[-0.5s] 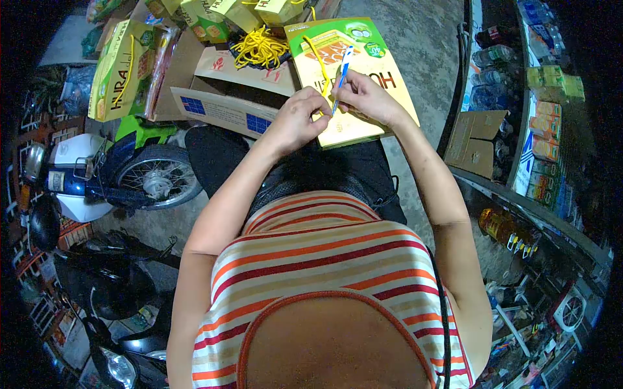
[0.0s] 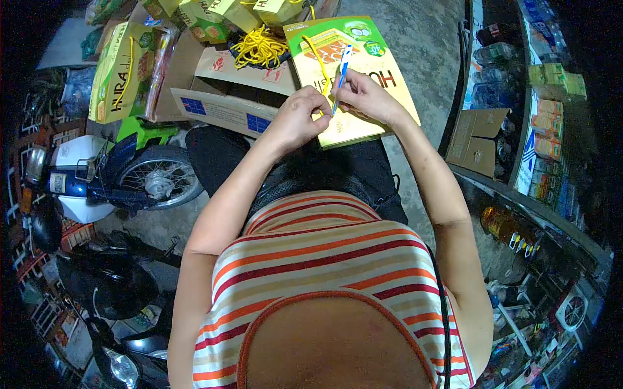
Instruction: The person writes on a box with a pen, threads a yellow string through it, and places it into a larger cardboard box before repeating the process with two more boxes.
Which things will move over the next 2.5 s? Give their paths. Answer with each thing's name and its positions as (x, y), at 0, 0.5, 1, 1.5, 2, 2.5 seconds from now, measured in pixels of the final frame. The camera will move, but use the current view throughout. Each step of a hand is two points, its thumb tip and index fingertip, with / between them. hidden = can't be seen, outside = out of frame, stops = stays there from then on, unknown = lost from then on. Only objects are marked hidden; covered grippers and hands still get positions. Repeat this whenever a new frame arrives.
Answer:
blue and white pen: (342, 79) (338, 78) (345, 80) (347, 84) (342, 85) (375, 72)
right hand: (331, 91)/(333, 91) (329, 94)/(334, 93) (333, 94)/(335, 92) (334, 97)/(339, 94) (333, 98)/(337, 94) (361, 72)/(354, 69)

